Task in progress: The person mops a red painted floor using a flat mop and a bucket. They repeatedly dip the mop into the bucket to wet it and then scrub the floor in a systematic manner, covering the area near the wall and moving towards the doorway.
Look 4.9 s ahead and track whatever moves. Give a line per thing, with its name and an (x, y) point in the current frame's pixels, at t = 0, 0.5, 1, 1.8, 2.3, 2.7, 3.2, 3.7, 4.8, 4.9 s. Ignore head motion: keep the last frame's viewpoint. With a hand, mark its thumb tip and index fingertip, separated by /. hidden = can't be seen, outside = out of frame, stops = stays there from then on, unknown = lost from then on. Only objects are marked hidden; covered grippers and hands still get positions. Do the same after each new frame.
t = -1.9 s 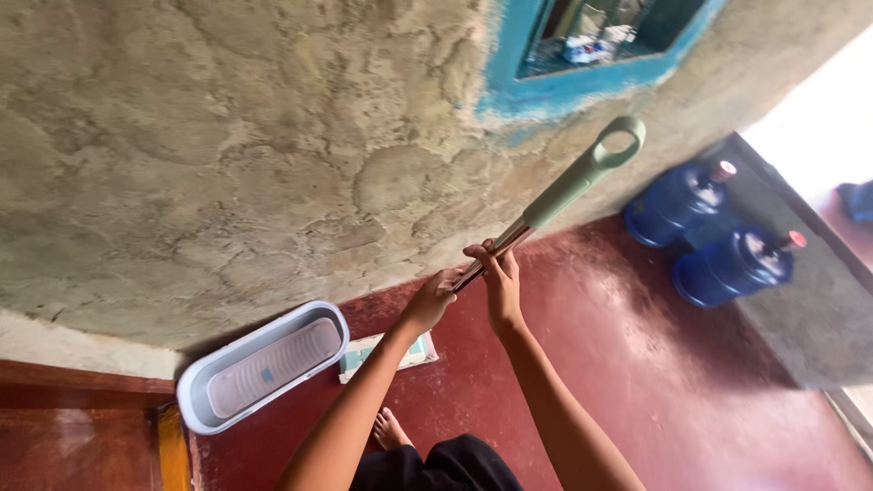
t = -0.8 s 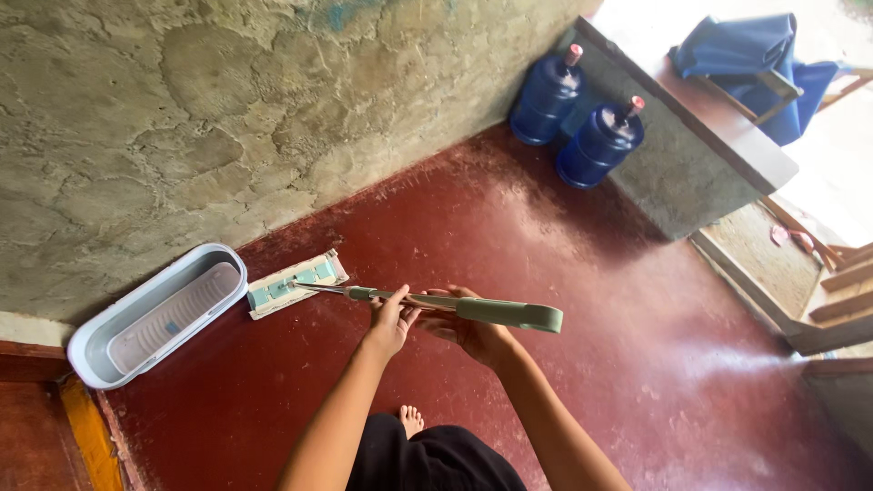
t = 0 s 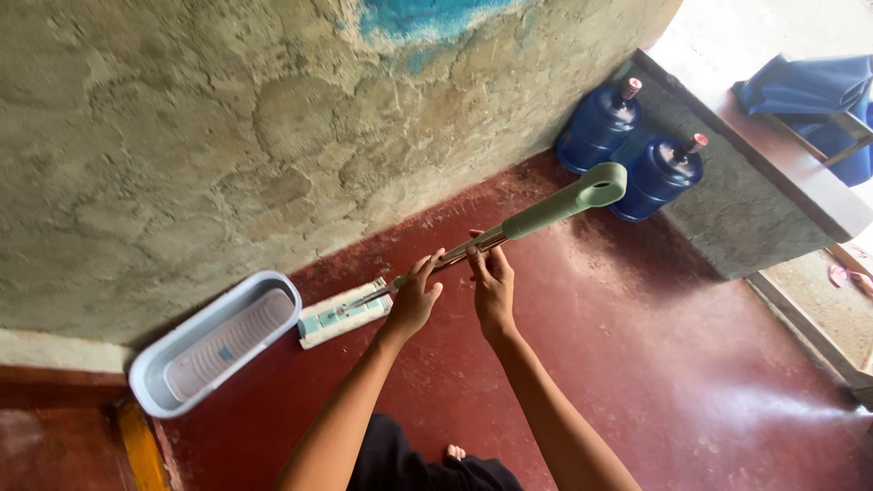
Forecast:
flat mop with green handle: (430, 267) (385, 201) (387, 173) (345, 185) (329, 200) (305, 220) (342, 217) (375, 221) (351, 275) (341, 282)
left hand: (442, 285)/(442, 249) (387, 219)/(382, 225) (387, 201)/(380, 207) (345, 225)/(342, 222) (332, 226)/(334, 226) (310, 225)/(314, 222) (356, 237)/(356, 243) (387, 249)/(388, 242) (338, 306)/(345, 285) (333, 314)/(345, 284)
right hand: (472, 250)/(472, 236) (380, 176)/(380, 173) (359, 161)/(370, 172) (302, 176)/(314, 181) (289, 190)/(302, 196) (270, 216)/(280, 216) (308, 206)/(316, 208) (356, 178)/(365, 187) (387, 173)/(404, 209) (387, 184)/(400, 221)

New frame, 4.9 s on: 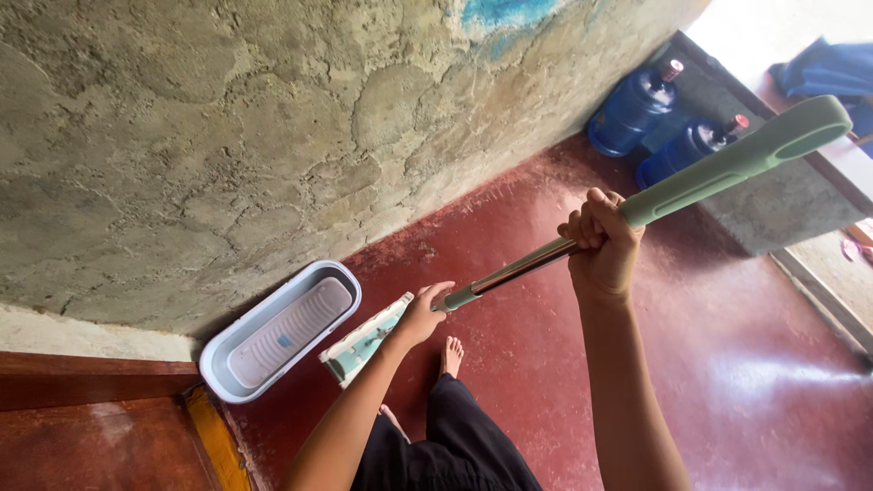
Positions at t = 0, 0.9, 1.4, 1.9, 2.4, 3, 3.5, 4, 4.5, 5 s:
flat mop with green handle: (484, 285) (359, 272) (305, 264) (289, 278) (275, 307) (260, 306) (263, 300) (253, 304) (260, 299) (267, 294)
left hand: (442, 314)/(450, 284) (364, 283)/(356, 268) (314, 277)/(317, 265) (292, 290)/(292, 271) (217, 328)/(224, 314) (205, 340)/(218, 327) (195, 347)/(211, 331) (191, 350)/(209, 329) (199, 352)/(216, 328) (200, 343)/(216, 319)
right hand: (595, 193)/(607, 228) (410, 203)/(432, 216) (320, 207)/(336, 217) (276, 272)/(275, 270) (266, 301)/(273, 297) (243, 306)/(247, 303) (248, 301)/(250, 298) (228, 303)/(228, 302) (255, 292)/(255, 288) (257, 285)/(256, 288)

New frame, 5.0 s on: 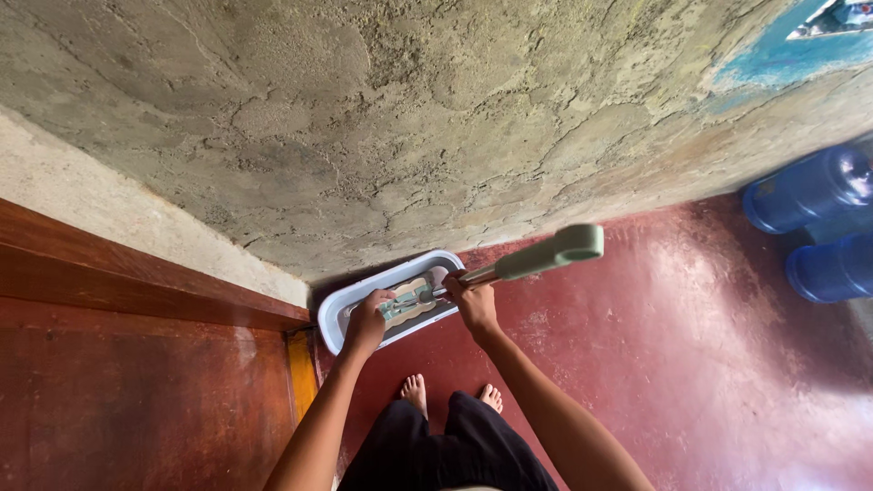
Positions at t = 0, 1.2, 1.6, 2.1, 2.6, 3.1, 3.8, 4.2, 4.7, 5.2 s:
flat mop with green handle: (447, 289) (444, 309) (451, 292) (450, 311) (453, 317) (467, 305) (469, 314) (472, 307) (490, 317) (465, 325)
left hand: (374, 313)/(390, 295) (376, 326)/(392, 310) (367, 326)/(384, 307) (375, 325)/(391, 308) (380, 334)/(395, 318) (383, 335)/(399, 317) (375, 337)/(391, 320) (418, 322)/(429, 306) (483, 321)/(483, 314) (388, 327)/(400, 316)
right hand: (450, 281)/(444, 282) (463, 307)/(457, 304) (472, 285)/(465, 280) (477, 310)/(473, 308) (475, 317)/(470, 313) (499, 300)/(493, 297) (501, 310)/(495, 307) (498, 300)/(493, 297) (489, 318)/(487, 314) (475, 325)/(471, 321)

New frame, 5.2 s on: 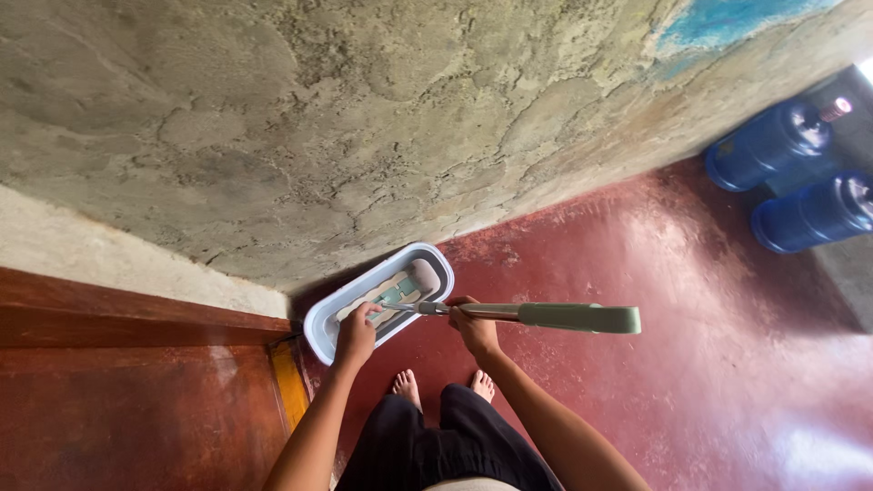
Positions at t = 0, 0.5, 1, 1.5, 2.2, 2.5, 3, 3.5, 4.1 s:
flat mop with green handle: (442, 310) (432, 304) (436, 313) (441, 300) (478, 301) (495, 308) (527, 320) (534, 333) (548, 339)
left hand: (366, 321)/(377, 309) (383, 311)/(395, 297) (376, 314)/(389, 301) (385, 317)/(400, 302) (422, 318)/(437, 303) (487, 325)/(488, 297) (510, 327)/(506, 313) (515, 338)/(510, 324) (527, 343)/(521, 328)
right hand: (451, 308)/(447, 305) (444, 302)/(439, 300) (446, 314)/(444, 312) (455, 295)/(452, 295) (510, 294)/(508, 296) (520, 305)/(518, 307) (552, 321)/(550, 321) (563, 332)/(561, 333) (578, 341)/(573, 341)

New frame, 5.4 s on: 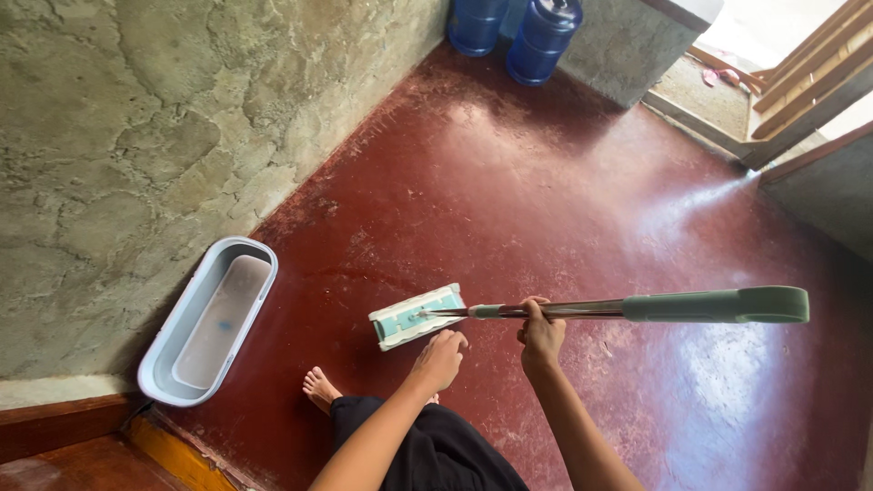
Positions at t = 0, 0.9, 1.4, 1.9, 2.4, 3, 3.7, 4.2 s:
flat mop with green handle: (498, 311) (494, 348) (455, 367) (427, 384) (416, 328) (471, 232) (482, 222) (446, 289)
left hand: (460, 357)/(464, 346) (519, 400)/(539, 396) (468, 445)/(491, 451) outside (391, 387)/(408, 386) (416, 303)/(428, 303) (438, 282)/(449, 282) (434, 368)/(453, 375)
right hand: (527, 303)/(525, 304) (509, 360)/(500, 349) (531, 469)/(491, 445) outside (377, 458)/(404, 430) (450, 310)/(462, 296) (460, 302)/(474, 287) (439, 433)/(458, 380)

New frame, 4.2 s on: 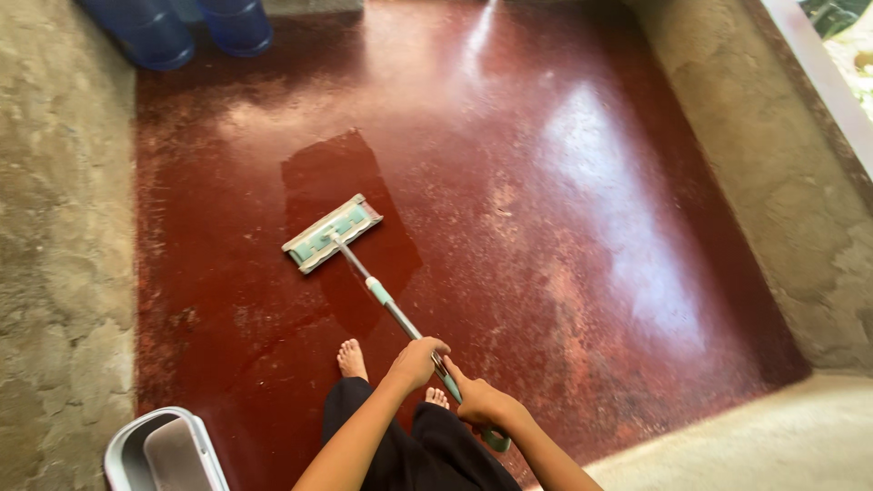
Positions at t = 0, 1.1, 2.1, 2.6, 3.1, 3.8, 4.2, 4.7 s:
flat mop with green handle: (381, 293) (355, 283) (360, 182) (438, 185) (450, 174) (351, 183) (346, 205) (416, 235)
left hand: (427, 361)/(446, 350) (410, 334)/(418, 322) (425, 233)/(428, 214) (514, 216)/(518, 202) (515, 205)/(521, 194) (429, 242)/(428, 226) (418, 269)/(418, 254) (484, 255)/(486, 241)
right hand: (471, 409)/(451, 354) (450, 374)/(425, 327) (446, 225)/(422, 203) (550, 224)/(529, 209) (573, 204)/(538, 188) (441, 222)/(420, 200) (446, 252)/(422, 229) (543, 263)/(502, 245)

